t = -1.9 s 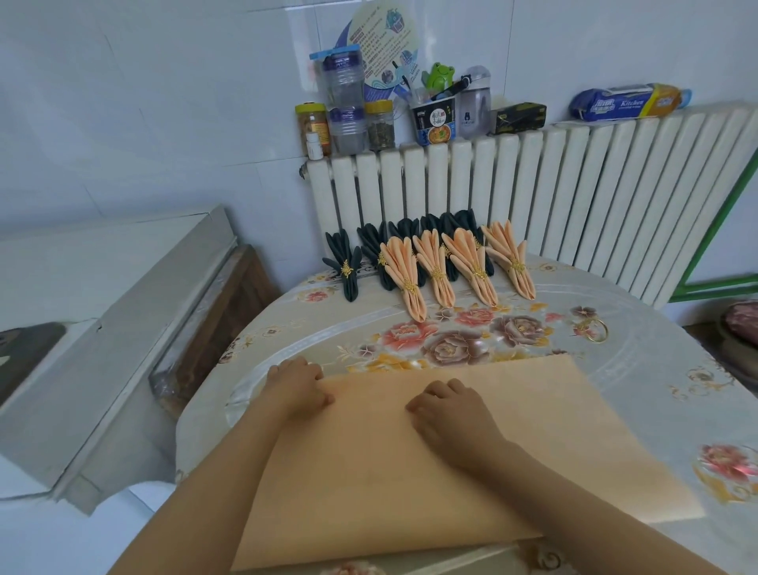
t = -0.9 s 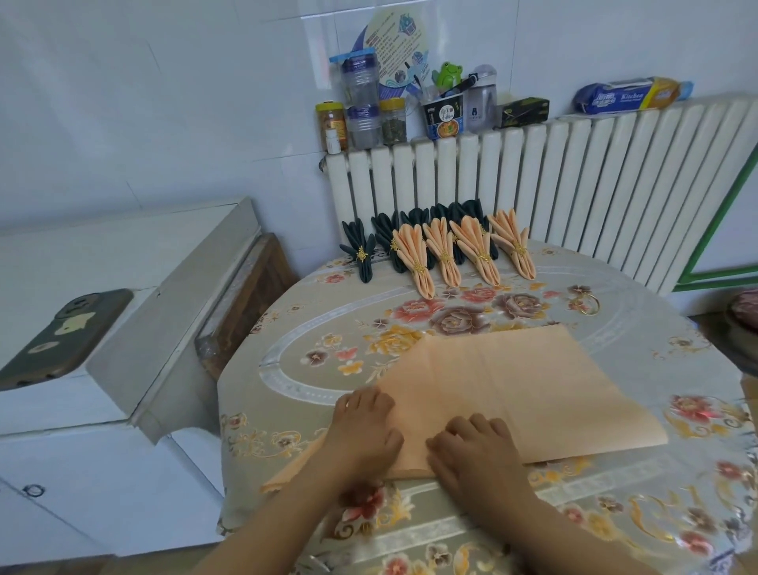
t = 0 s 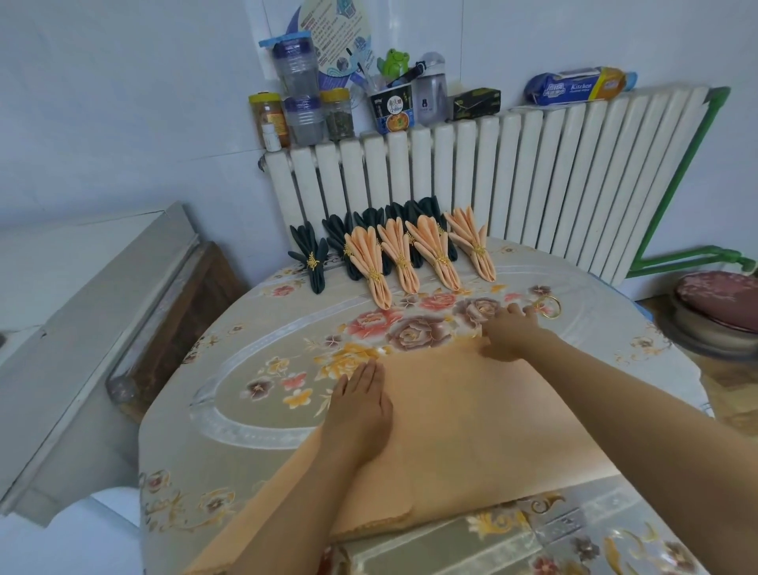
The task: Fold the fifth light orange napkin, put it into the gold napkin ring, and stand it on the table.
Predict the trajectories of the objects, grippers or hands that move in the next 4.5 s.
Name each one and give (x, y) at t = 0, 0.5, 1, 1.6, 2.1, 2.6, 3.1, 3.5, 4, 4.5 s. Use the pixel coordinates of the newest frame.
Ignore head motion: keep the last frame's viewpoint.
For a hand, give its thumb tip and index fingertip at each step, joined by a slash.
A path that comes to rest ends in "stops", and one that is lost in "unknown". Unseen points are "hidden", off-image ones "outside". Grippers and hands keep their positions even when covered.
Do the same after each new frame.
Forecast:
light orange cloth napkin: (432, 433) (416, 447) (407, 452) (408, 452) (417, 448) (433, 436) (440, 437) (431, 432) (433, 439) (402, 431)
left hand: (383, 386)/(377, 356) (382, 381)/(382, 364) (411, 407)/(406, 376) (374, 527)/(364, 513) (350, 442)/(355, 444) (356, 380)/(356, 360) (379, 391)/(379, 363) (417, 491)/(430, 483) (445, 520)/(435, 513) (452, 479)/(435, 489)
right hand: (484, 341)/(482, 318) (466, 403)/(436, 359) (422, 511)/(416, 495) (410, 520)/(425, 530) (381, 496)/(400, 496) (402, 507)/(421, 504) (419, 524)/(415, 522) (428, 542)/(424, 534) (546, 510)/(534, 502) (476, 412)/(456, 402)

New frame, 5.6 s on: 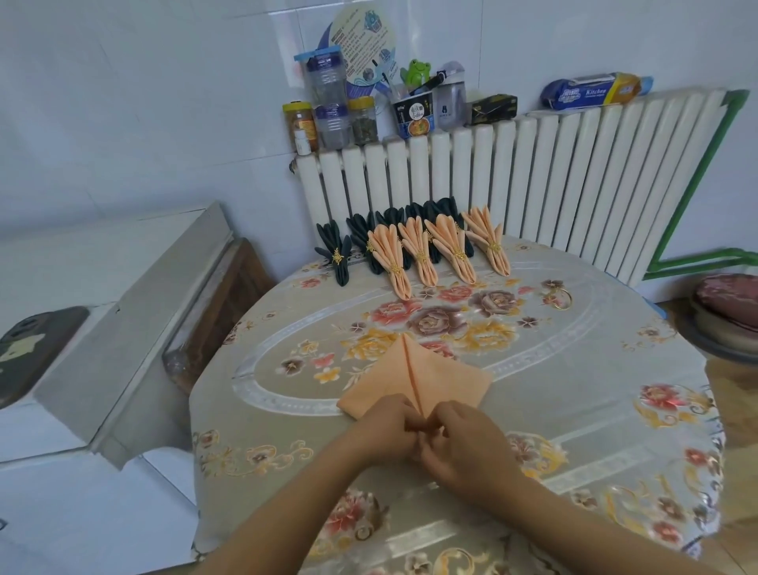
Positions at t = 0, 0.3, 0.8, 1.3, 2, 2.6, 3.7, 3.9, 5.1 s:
light orange cloth napkin: (415, 385) (414, 390) (417, 421) (416, 411) (423, 420) (413, 425) (412, 432) (402, 419) (419, 479)
left hand: (417, 431)/(427, 436) (416, 443)/(436, 429) (391, 456)/(403, 462) (398, 410)/(377, 419) (454, 401)/(460, 397) (432, 428)/(436, 414) (425, 425)/(416, 423) (412, 434)/(409, 428) (413, 497)/(422, 466)
right hand: (425, 440)/(436, 439) (436, 480)/(439, 473) (478, 463)/(483, 462) (464, 439)/(462, 436) (463, 462)/(466, 462) (462, 464)/(470, 466) (459, 438)/(469, 444) (472, 474)/(470, 450) (449, 481)/(447, 479)

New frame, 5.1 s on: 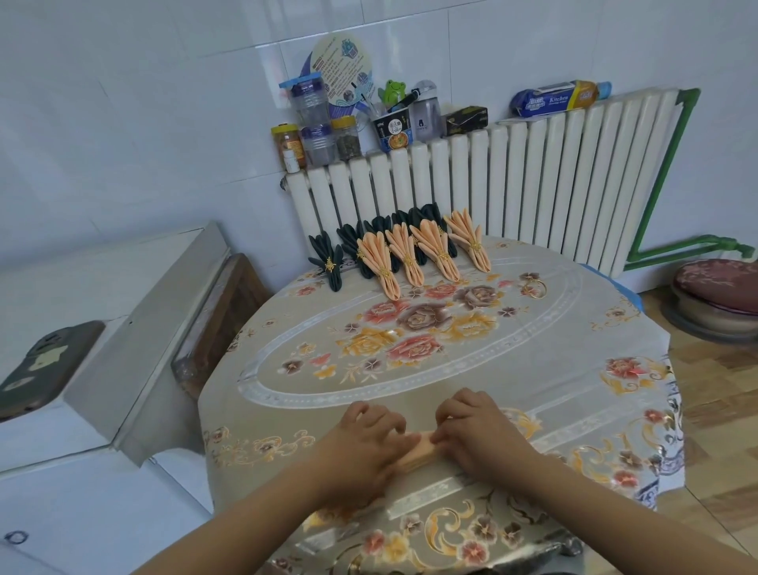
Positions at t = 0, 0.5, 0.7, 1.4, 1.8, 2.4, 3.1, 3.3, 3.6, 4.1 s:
light orange cloth napkin: (409, 451) (398, 427) (408, 422) (439, 299) (438, 301) (436, 336) (444, 407) (440, 409) (429, 396) (361, 289)
gold napkin ring: (534, 288) (534, 288) (534, 288) (533, 285) (517, 282) (480, 338) (448, 411) (446, 417) (433, 403) (359, 290)
left hand: (403, 464)/(412, 440) (409, 420)/(408, 407) (413, 417)/(410, 416) (453, 292)/(453, 288) (446, 290)/(446, 284) (466, 343)/(473, 331) (422, 392)/(423, 360) (427, 391)/(430, 415) (411, 394)/(421, 400) (348, 287)/(351, 291)
right hand: (435, 449)/(434, 449) (436, 422)/(448, 429) (450, 431)/(450, 430) (529, 288)/(548, 270) (504, 291)/(511, 277) (465, 356)/(470, 331) (429, 406)/(461, 409) (439, 387)/(449, 408) (433, 382)/(437, 393) (372, 284)/(372, 288)

